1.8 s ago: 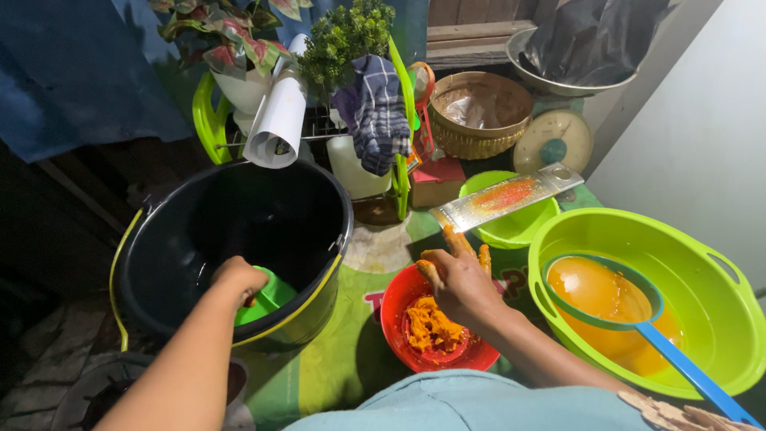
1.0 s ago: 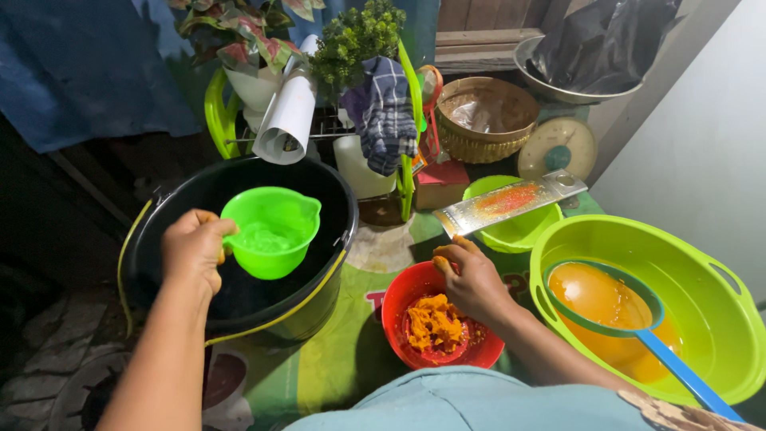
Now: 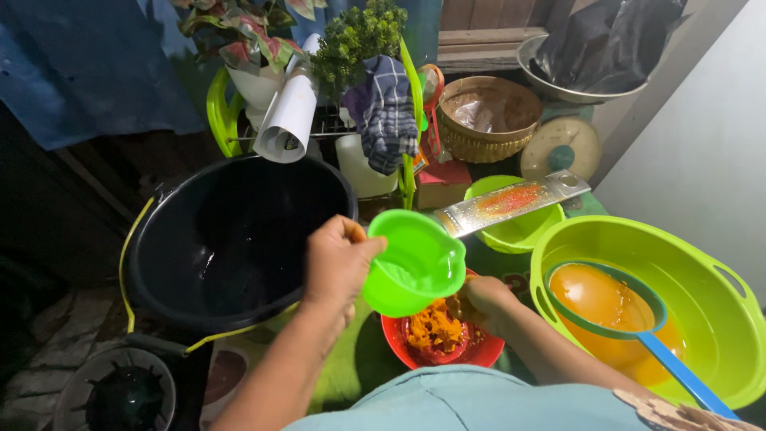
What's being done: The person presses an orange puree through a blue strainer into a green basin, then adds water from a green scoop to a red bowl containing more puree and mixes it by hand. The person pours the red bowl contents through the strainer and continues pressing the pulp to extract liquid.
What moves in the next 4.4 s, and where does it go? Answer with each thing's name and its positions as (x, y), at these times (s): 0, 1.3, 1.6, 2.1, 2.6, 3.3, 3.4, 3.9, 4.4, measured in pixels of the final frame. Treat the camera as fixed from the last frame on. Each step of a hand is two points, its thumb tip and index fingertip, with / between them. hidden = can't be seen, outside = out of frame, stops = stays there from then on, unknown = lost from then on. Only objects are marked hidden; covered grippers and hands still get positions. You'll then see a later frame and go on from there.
green plastic scoop with handle: (413, 261) (420, 290) (425, 286) (430, 283) (435, 277) (423, 244) (426, 244) (421, 213) (248, 253)
left hand: (385, 240)/(370, 242) (404, 268)/(392, 269) (408, 263)/(397, 261) (418, 264)/(412, 260) (427, 267)/(428, 264) (442, 286)/(451, 280) (445, 283)/(451, 282) (390, 200)/(374, 206) (240, 231)/(233, 220)
right hand: (454, 281)/(447, 286) (454, 296)/(440, 292) (455, 294)/(441, 290) (452, 301)/(438, 294) (442, 301)/(432, 292) (432, 301)/(425, 297) (437, 304)/(439, 305) (449, 304)/(438, 294) (458, 301)/(447, 294)

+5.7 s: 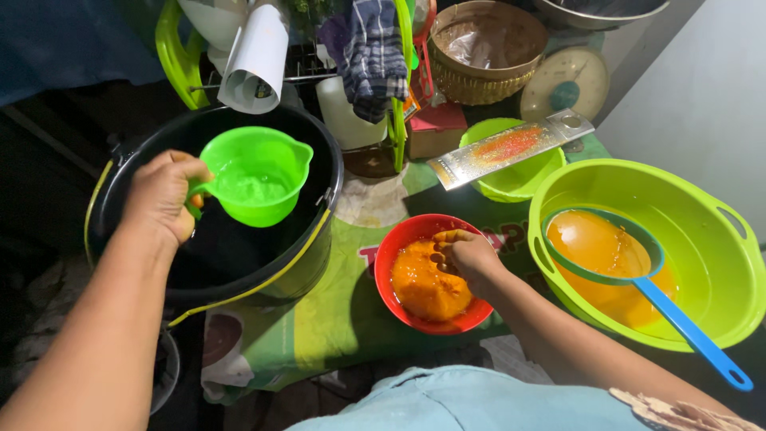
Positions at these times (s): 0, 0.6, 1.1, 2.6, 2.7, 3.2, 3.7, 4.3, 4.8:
green plastic scoop with handle: (254, 175) (365, 131) (420, 230) (432, 220) (429, 216) (438, 209) (413, 175) (250, 192) (278, 188)
left hand: (206, 172)/(196, 164) (294, 118)/(270, 104) (388, 220)/(376, 214) (431, 241)/(436, 235) (438, 246)/(445, 237) (455, 267)/(475, 251) (386, 166)/(373, 161) (218, 181)/(196, 174) (234, 176)/(236, 181)
right hand: (444, 251)/(436, 240) (450, 252)/(439, 242) (454, 244)/(448, 242) (442, 255)/(434, 244) (443, 243)/(430, 240) (424, 245)/(415, 241) (442, 260)/(433, 246) (451, 273)/(436, 264) (446, 268)/(435, 263)

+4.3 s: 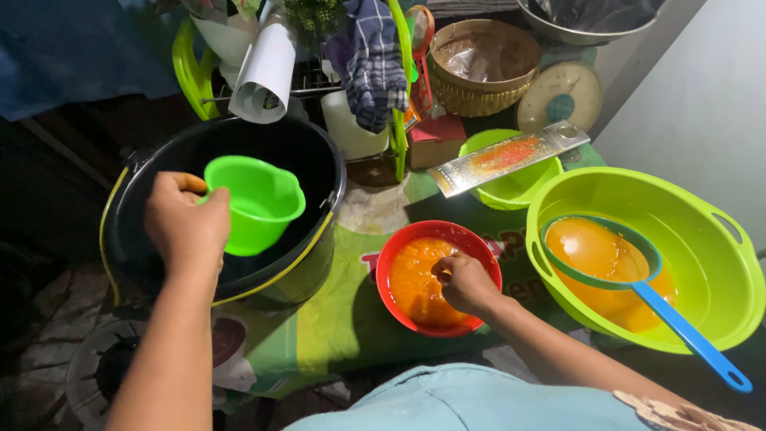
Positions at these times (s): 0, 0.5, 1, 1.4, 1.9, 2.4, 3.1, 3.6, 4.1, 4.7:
green plastic scoop with handle: (254, 204) (281, 200) (268, 204) (273, 201) (278, 212) stops
left hand: (224, 192)/(204, 186) (239, 187)/(241, 192) (325, 209)/(301, 199) (334, 213)/(307, 200) (368, 232)/(319, 201) (427, 302)/(419, 269) (404, 315)/(397, 286) (404, 308)/(388, 266) (392, 295)/(377, 253) (398, 297)/(383, 256)
right hand: (450, 282)/(435, 272) (445, 277)/(435, 271) (446, 275)/(428, 267) (450, 277)/(443, 265) (464, 292)/(455, 289) (453, 243)/(453, 239) (462, 259)/(453, 253) (454, 255)/(459, 254) (398, 291)/(396, 283) (482, 278)/(482, 272)

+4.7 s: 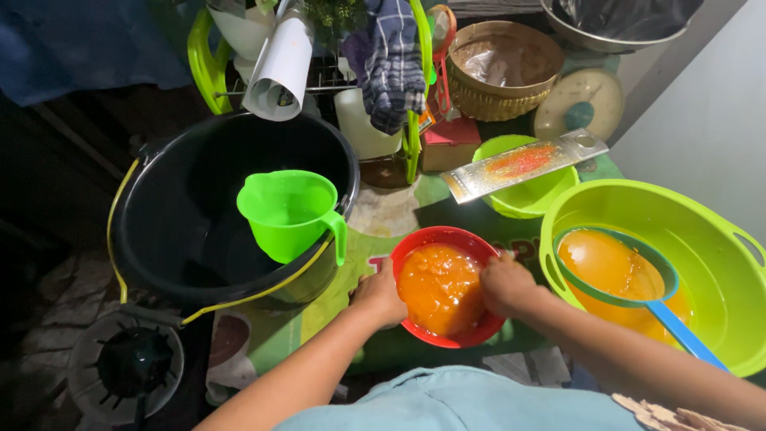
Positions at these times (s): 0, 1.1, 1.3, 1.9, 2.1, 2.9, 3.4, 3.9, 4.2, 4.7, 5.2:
left hand: (402, 305)/(389, 261) (412, 329)/(387, 265) stops
right hand: (489, 289)/(489, 282) (439, 323)/(433, 280) (424, 322)/(431, 303) (425, 287)/(409, 278) (421, 304)/(408, 278) (442, 332)/(455, 329) (434, 298)/(426, 294) (430, 315)/(415, 275) (453, 318)/(441, 287) (445, 324)/(431, 328) (416, 320)/(399, 282)

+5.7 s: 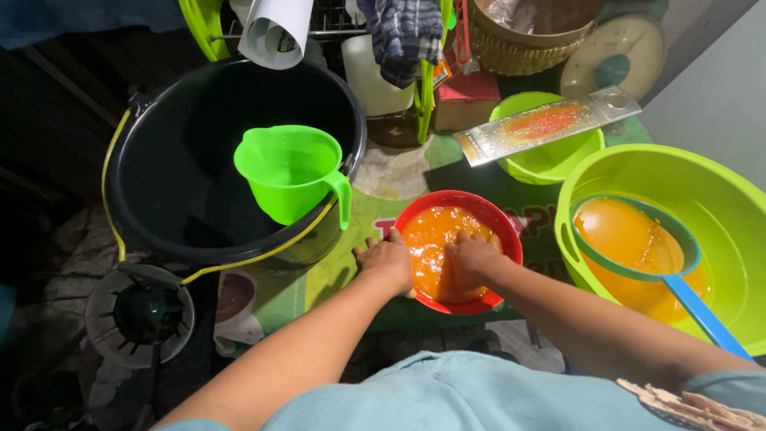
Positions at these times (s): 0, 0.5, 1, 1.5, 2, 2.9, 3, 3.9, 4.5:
right hand: (457, 281)/(452, 253) (448, 289)/(438, 287) (428, 285)/(414, 247) (449, 302)/(460, 278) (421, 284)/(412, 256) (449, 294)/(447, 289) (453, 288)/(437, 284) (456, 254)/(439, 243) (450, 271)/(434, 250)

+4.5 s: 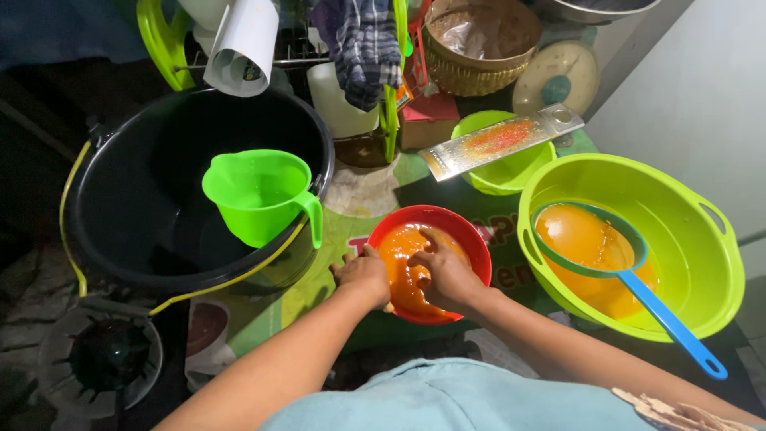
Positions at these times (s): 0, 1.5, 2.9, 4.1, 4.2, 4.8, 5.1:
red plastic bowl: (429, 263) (429, 263) (429, 263) (414, 277) (418, 274) (440, 235) (474, 217)
blue strainer with handle: (594, 242) (629, 232) (604, 224) (584, 218) (586, 217) (602, 222) (608, 228)
left hand: (391, 309)/(362, 242) (578, 253)/(555, 225) (552, 272)/(552, 246) (407, 321)/(401, 308) (408, 318)/(404, 306) (432, 283)/(427, 266) (469, 263)/(460, 249)
right hand: (426, 281)/(409, 262) (640, 279)/(652, 258) (623, 252)/(620, 276) (613, 243)/(616, 266) (615, 242)/(618, 265) (631, 247)/(636, 270) (640, 249)/(649, 271)

